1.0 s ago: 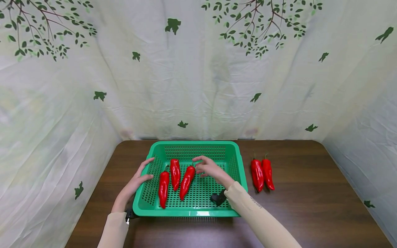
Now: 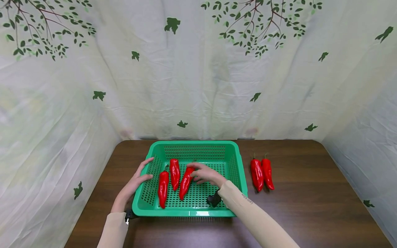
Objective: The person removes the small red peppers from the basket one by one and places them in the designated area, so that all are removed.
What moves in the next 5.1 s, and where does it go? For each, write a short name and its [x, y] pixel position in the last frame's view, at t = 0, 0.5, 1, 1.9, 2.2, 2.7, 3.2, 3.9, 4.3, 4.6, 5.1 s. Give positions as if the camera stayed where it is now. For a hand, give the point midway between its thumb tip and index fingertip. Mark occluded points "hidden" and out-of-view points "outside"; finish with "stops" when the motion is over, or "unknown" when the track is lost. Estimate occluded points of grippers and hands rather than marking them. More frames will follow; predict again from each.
red pepper: [187, 182] [186, 182] [186, 182] [190, 176] [190, 174] [193, 173] [196, 171] [201, 168] [208, 168] [212, 167] [219, 167]
right hand: [183, 170] [182, 173] [183, 173] [183, 165] [183, 163] [185, 162] [187, 159] [193, 156] [199, 154] [204, 154] [211, 154]

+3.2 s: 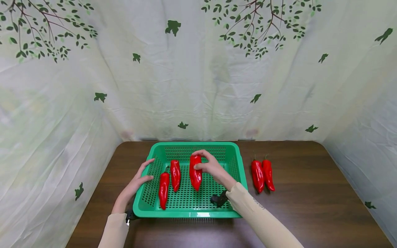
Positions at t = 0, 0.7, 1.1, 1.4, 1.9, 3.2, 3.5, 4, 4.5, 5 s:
red pepper: [196, 172] [201, 169] [208, 169] [212, 168] [220, 168] [240, 165] [244, 165] [248, 167] [252, 167] [258, 168]
right hand: [188, 160] [194, 157] [200, 155] [204, 155] [212, 155] [233, 153] [238, 153] [242, 154] [246, 154] [252, 154]

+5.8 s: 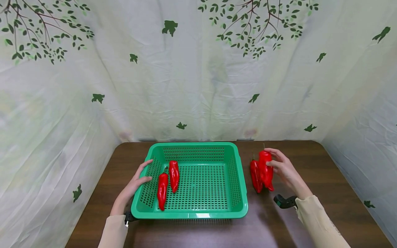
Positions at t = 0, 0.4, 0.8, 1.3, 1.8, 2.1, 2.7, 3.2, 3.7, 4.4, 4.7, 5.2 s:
red pepper: [265, 169] [270, 170] [274, 171] [277, 173] [278, 175] stops
right hand: [260, 155] [264, 156] [267, 157] [270, 159] [272, 162] [271, 163] [270, 165] [272, 165] [275, 161] [264, 155] [259, 154] [246, 150]

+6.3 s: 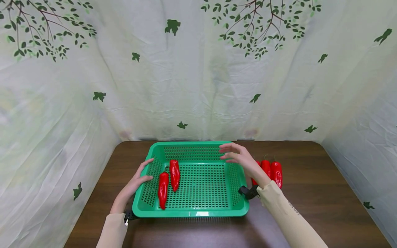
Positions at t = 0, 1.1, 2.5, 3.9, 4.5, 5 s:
right hand: [217, 150] [194, 158] [178, 166] [169, 169] stops

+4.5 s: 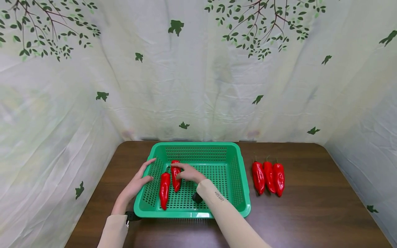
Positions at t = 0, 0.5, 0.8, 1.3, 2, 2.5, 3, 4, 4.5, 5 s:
red pepper: [176, 176] [178, 176] [179, 175] [187, 172] [192, 169] [197, 168] [201, 167] [214, 165] [220, 164] [225, 163]
right hand: [168, 171] [169, 171] [171, 169] [178, 165] [183, 163] [188, 162] [193, 161] [206, 158] [212, 157] [217, 155]

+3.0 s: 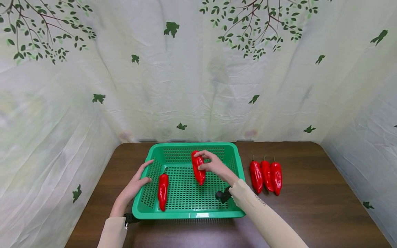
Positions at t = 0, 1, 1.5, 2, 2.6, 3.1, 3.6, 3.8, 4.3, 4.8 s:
red pepper: [199, 167] [212, 165] [217, 164] [222, 163] [232, 162] [240, 162] [247, 163] [250, 164] [255, 165] [260, 170]
right hand: [191, 161] [204, 158] [209, 157] [214, 155] [224, 155] [233, 155] [241, 156] [244, 157] [249, 157] [254, 161]

